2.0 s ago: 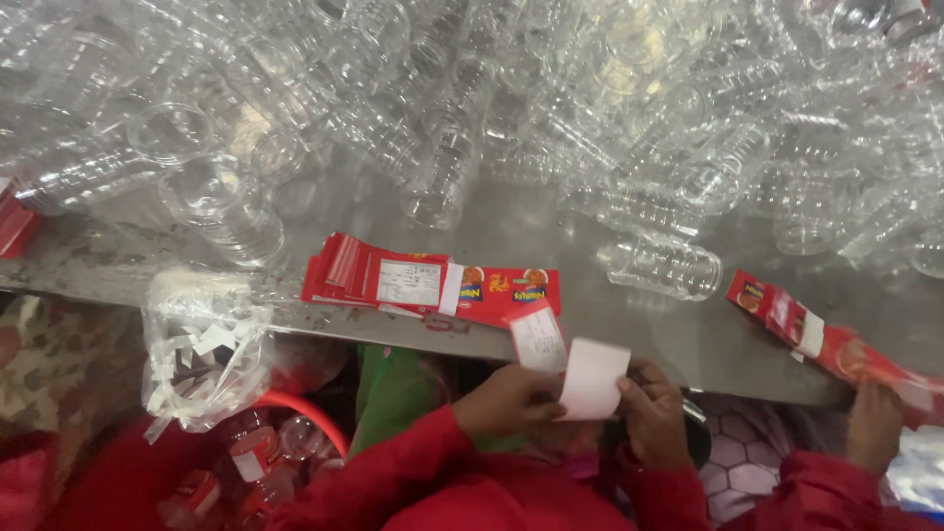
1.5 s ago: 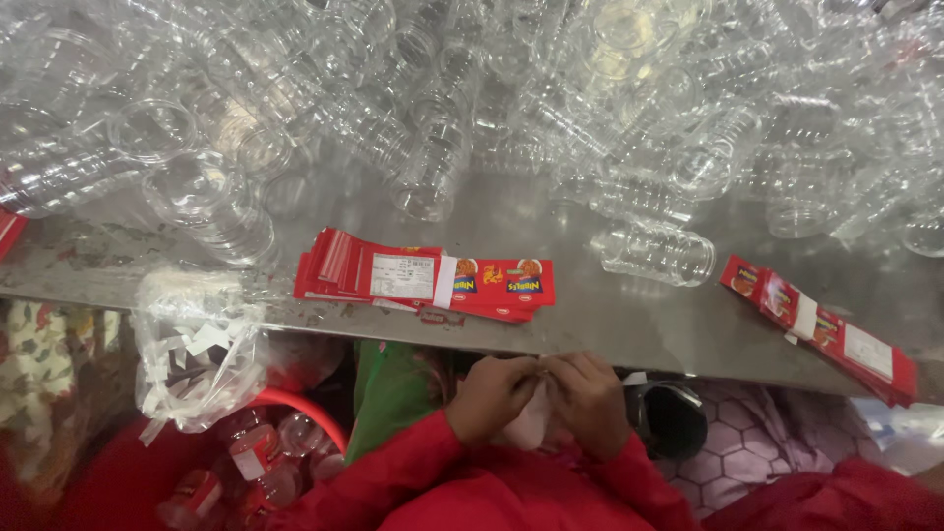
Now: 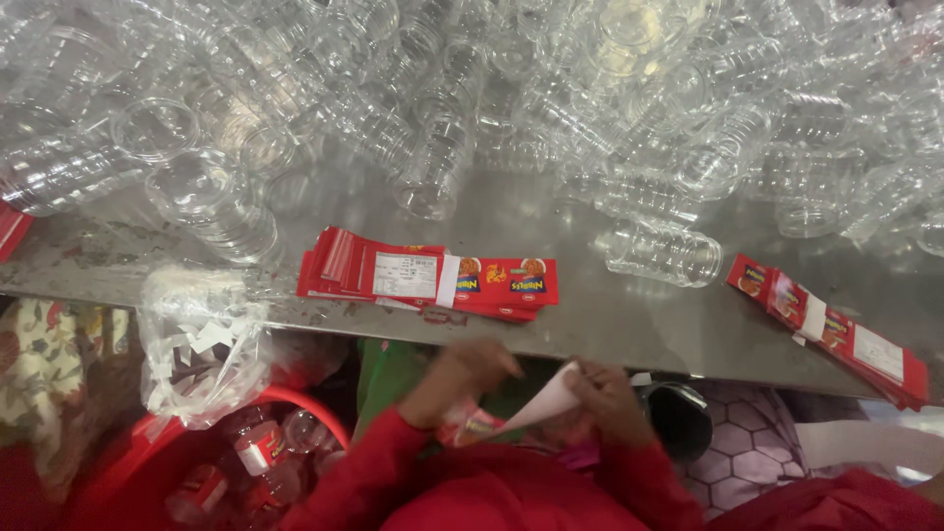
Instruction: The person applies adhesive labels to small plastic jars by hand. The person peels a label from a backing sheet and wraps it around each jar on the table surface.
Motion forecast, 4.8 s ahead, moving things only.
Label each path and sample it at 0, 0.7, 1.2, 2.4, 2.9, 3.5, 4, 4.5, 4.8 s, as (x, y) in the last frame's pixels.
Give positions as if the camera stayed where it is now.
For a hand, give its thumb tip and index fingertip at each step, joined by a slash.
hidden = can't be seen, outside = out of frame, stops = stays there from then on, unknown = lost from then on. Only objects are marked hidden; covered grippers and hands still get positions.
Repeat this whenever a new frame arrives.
red printed adhesive label: (537, 407) (528, 395) (516, 380) (682, 329) (725, 326) (596, 391) (521, 404) (509, 363) (517, 339)
clear plastic jar: (240, 230) (240, 230) (240, 230) (240, 230) (261, 318) (485, 400) (498, 406) (508, 394) (510, 306)
small white backing strip: hidden (575, 377) (624, 381) hidden hidden hidden hidden hidden hidden
left hand: (495, 368)/(509, 370) (521, 385)/(526, 362) (507, 376)/(513, 349) (210, 234)/(191, 243) (230, 249)/(173, 233) (471, 346)/(470, 323) (479, 374)/(476, 378) (491, 329)/(485, 338) (460, 331)/(464, 325)
right hand: (574, 377)/(563, 377) (565, 370)/(562, 360) (618, 378)/(620, 374) (685, 337)/(681, 322) (720, 337)/(714, 347) (612, 374)/(606, 373) (551, 383)/(553, 379) (533, 406)/(533, 349) (545, 385)/(539, 363)

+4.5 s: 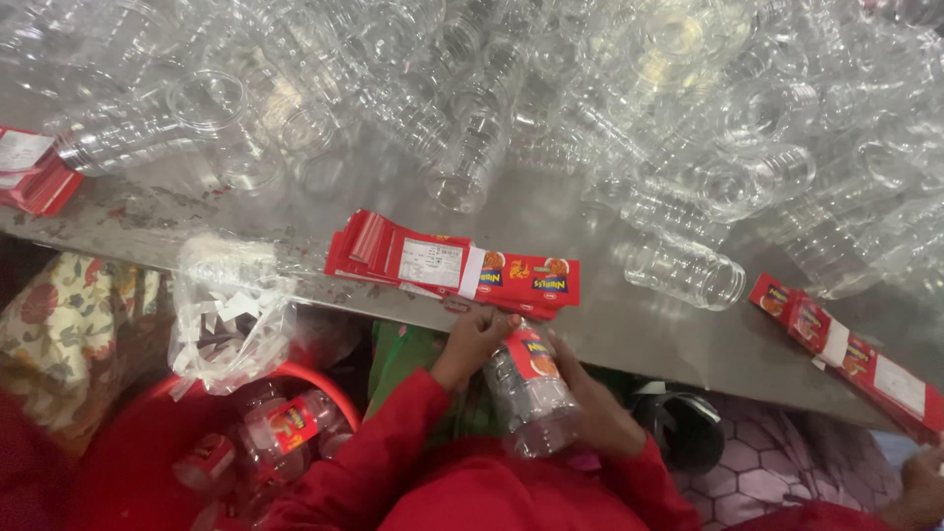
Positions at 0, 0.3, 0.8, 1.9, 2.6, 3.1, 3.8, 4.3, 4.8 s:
red printed adhesive label: (533, 358) (544, 335) (559, 347) hidden hidden hidden hidden hidden hidden
clear plastic jar: (531, 388) (545, 300) (557, 353) (343, 456) stops
red printed adhesive label: hidden hidden hidden (528, 285) (599, 286) (566, 404) (554, 392) (548, 372) (576, 415)
left hand: (518, 323)/(509, 331) (489, 320)/(494, 315) (535, 369)/(537, 335) (530, 317)/(533, 287) (570, 301)/(564, 311) (566, 390)/(563, 373) (556, 383)/(568, 370) (539, 326)/(520, 334) (580, 406)/(577, 395)
right hand: (553, 403)/(558, 347) (567, 384)/(562, 361) (574, 368)/(582, 357) (562, 395)/(561, 369) (600, 393)/(626, 339) (604, 381)/(608, 364) (589, 370)/(583, 361) (533, 449)/(530, 427) (593, 385)/(584, 393)

